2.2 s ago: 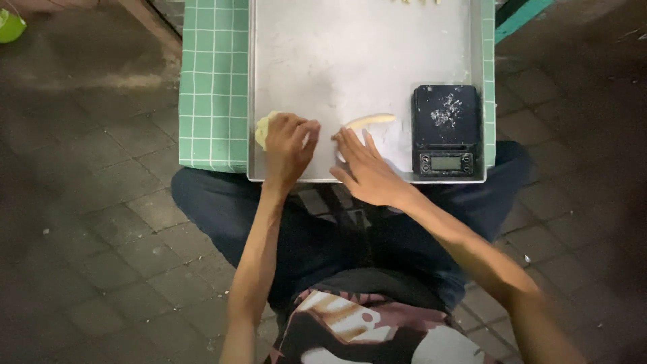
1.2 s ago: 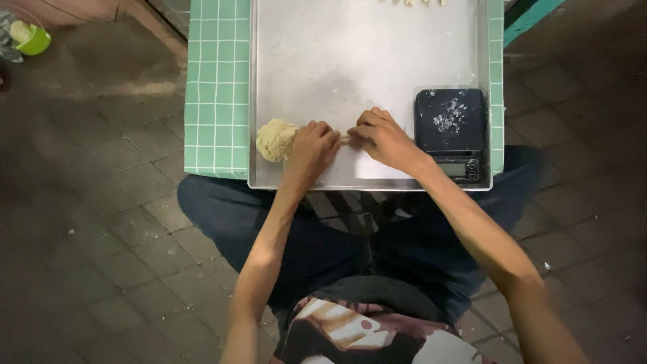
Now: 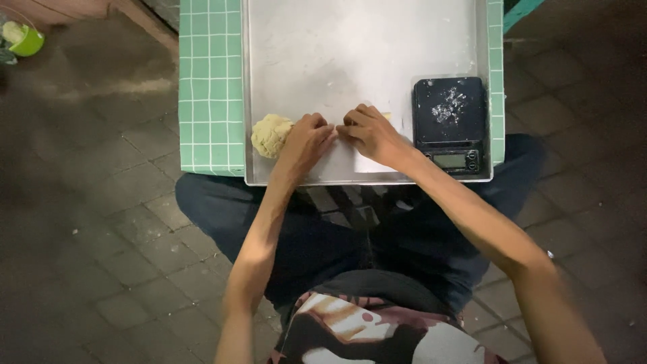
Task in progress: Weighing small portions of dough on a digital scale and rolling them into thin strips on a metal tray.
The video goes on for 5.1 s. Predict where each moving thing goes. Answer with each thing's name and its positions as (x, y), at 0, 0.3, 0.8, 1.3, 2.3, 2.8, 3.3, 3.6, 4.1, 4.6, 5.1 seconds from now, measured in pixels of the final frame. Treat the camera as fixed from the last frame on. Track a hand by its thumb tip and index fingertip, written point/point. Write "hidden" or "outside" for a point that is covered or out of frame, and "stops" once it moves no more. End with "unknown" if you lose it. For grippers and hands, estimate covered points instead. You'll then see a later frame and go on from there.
thin strip of dough: (358, 123) (358, 123) (360, 126) (358, 130) (357, 136) (360, 135) (365, 133) stops
left hand: (336, 137)/(333, 134) (335, 136)/(334, 135) (337, 140)/(338, 138) (341, 139)/(344, 135) (352, 136)/(351, 122) (358, 135)/(356, 132) (366, 135)/(362, 133) (368, 131)/(367, 135) (375, 135)/(374, 136) (384, 135)/(382, 135) (386, 136)/(385, 135)
right hand: (349, 136)/(342, 136) (350, 135)/(341, 130) (351, 138)/(345, 137) (351, 139)/(351, 136) (363, 138)/(361, 133) (371, 135)/(368, 131) (375, 136)/(375, 130) (380, 132)/(380, 133) (387, 133)/(391, 136) (395, 134)/(397, 136) (399, 131)/(402, 133)

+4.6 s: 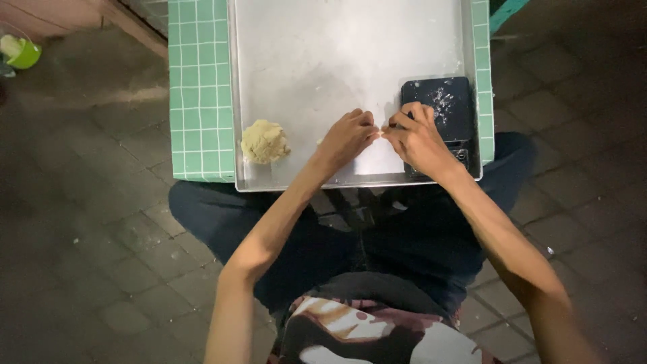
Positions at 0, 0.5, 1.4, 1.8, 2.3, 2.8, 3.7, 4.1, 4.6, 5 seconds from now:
thin strip of dough: (357, 134) (357, 136) (355, 113) (354, 118) (353, 133) (354, 89) (357, 127) (356, 126) (356, 132) (357, 132)
left hand: (374, 136)/(373, 135) (377, 136)/(376, 135) (373, 122)/(372, 89) (370, 134)/(372, 101) (396, 167)/(386, 131) (398, 72)/(386, 38) (353, 135)/(356, 126) (357, 130)/(360, 129) (361, 131)/(364, 131) (364, 134)/(367, 132)
right hand: (385, 134)/(388, 136) (389, 131)/(392, 133) (379, 128)/(380, 96) (382, 144)/(374, 109) (422, 144)/(404, 117) (432, 149)/(420, 121) (365, 135)/(362, 123) (365, 130)/(368, 132) (370, 135)/(369, 134) (374, 134)/(373, 136)

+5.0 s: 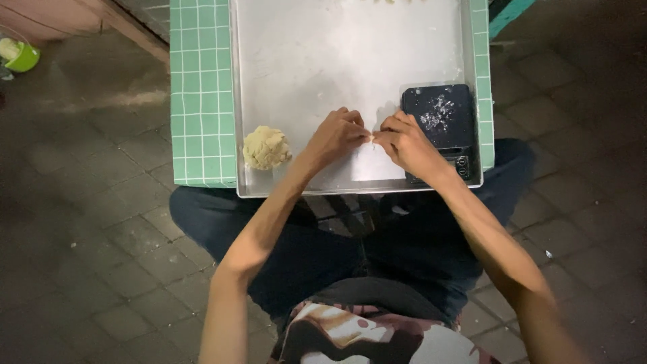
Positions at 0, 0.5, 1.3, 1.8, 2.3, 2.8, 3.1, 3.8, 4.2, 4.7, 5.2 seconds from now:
thin strip of dough: (358, 138) (353, 135) (347, 135) (340, 135) (342, 134) (339, 137) (343, 135) (337, 129) (346, 109) (353, 128) (348, 124)
left hand: (366, 139)/(368, 137) (366, 138)/(366, 137) (348, 139)/(345, 138) (335, 141)/(333, 136) (323, 138)/(321, 138) (314, 137)/(312, 138) (312, 132)/(309, 137) (344, 149)/(328, 114) (347, 108)/(336, 76) (349, 161)/(345, 126) (354, 125)/(348, 96)
right hand: (376, 139)/(374, 142) (378, 139)/(381, 139) (354, 136)/(359, 142) (339, 139)/(345, 144) (338, 134)/(341, 139) (331, 138)/(334, 139) (328, 135)/(328, 138) (341, 122)/(333, 113) (349, 127)/(347, 105) (361, 127)/(360, 120) (350, 137)/(351, 123)

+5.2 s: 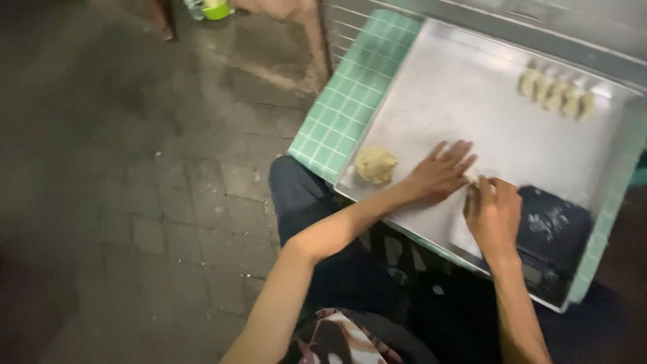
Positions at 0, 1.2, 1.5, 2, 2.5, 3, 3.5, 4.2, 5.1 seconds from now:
thin strip of dough: (468, 179) (461, 182) (457, 194) (460, 166) (477, 173) (482, 170) (468, 192) (487, 193) (485, 191)
left hand: (469, 184)/(477, 157) (459, 192)/(463, 159) (445, 223)/(449, 190) (475, 191)/(481, 159) (477, 201)/(492, 169) (490, 176)/(502, 150) (470, 226)/(478, 197) (478, 196)/(480, 193) (474, 192)/(474, 185)
right hand: (470, 190)/(479, 179) (479, 203)/(486, 193) (485, 200)/(497, 192) (497, 198)/(509, 190) (499, 198)/(513, 183) (503, 194)/(516, 177) (491, 200)/(493, 192) (496, 200)/(494, 194) (506, 201)/(500, 195)

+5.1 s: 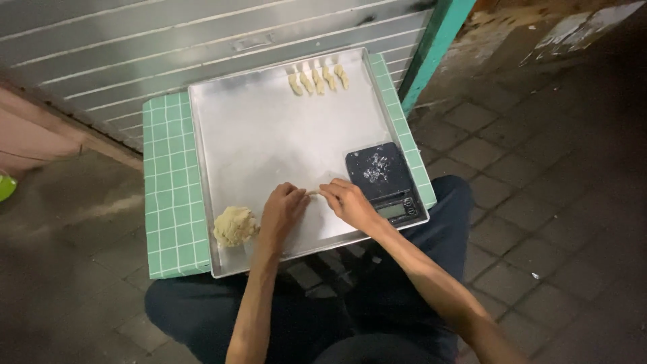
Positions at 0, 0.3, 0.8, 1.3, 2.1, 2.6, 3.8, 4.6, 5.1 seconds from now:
thin strip of dough: (311, 193) (317, 191) (317, 191) (303, 199) (307, 195) (315, 192) (316, 195) (304, 201) (296, 203)
left hand: (308, 198)/(306, 192) (314, 194)/(312, 187) (318, 196)/(318, 192) (315, 199)/(317, 192) (311, 199)/(311, 196) (316, 195)/(318, 195) (314, 198)/(316, 196) (304, 205)/(300, 205) (289, 209)/(287, 211)
right hand: (324, 192)/(319, 190) (320, 195)/(318, 190) (323, 191)/(321, 184) (315, 194)/(310, 192) (321, 196)/(314, 191) (324, 190)/(325, 192) (321, 195)/(325, 197) (310, 205)/(311, 203) (304, 208)/(300, 205)

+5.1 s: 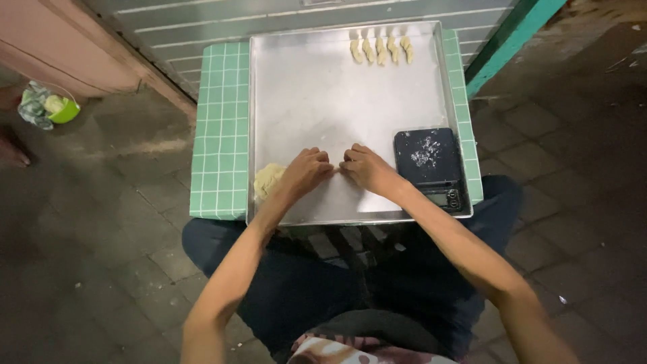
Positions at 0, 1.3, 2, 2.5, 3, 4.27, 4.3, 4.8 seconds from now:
thin strip of dough: (339, 168) (340, 162) (341, 162) (342, 162) hidden (344, 160) (345, 161) (336, 148)
left hand: (330, 172)/(328, 174) (342, 187)/(335, 158) (345, 153)/(344, 128) (346, 194)/(343, 166) (344, 119)/(340, 97) (343, 166)/(343, 164) (342, 166)/(343, 163) (293, 162)/(296, 155)
right hand: (346, 174)/(343, 170) (336, 187)/(342, 160) (338, 160)/(346, 129) (344, 190)/(353, 166) (329, 125)/(343, 98) (348, 165)/(348, 168) (347, 166)/(348, 168) (315, 163)/(332, 138)

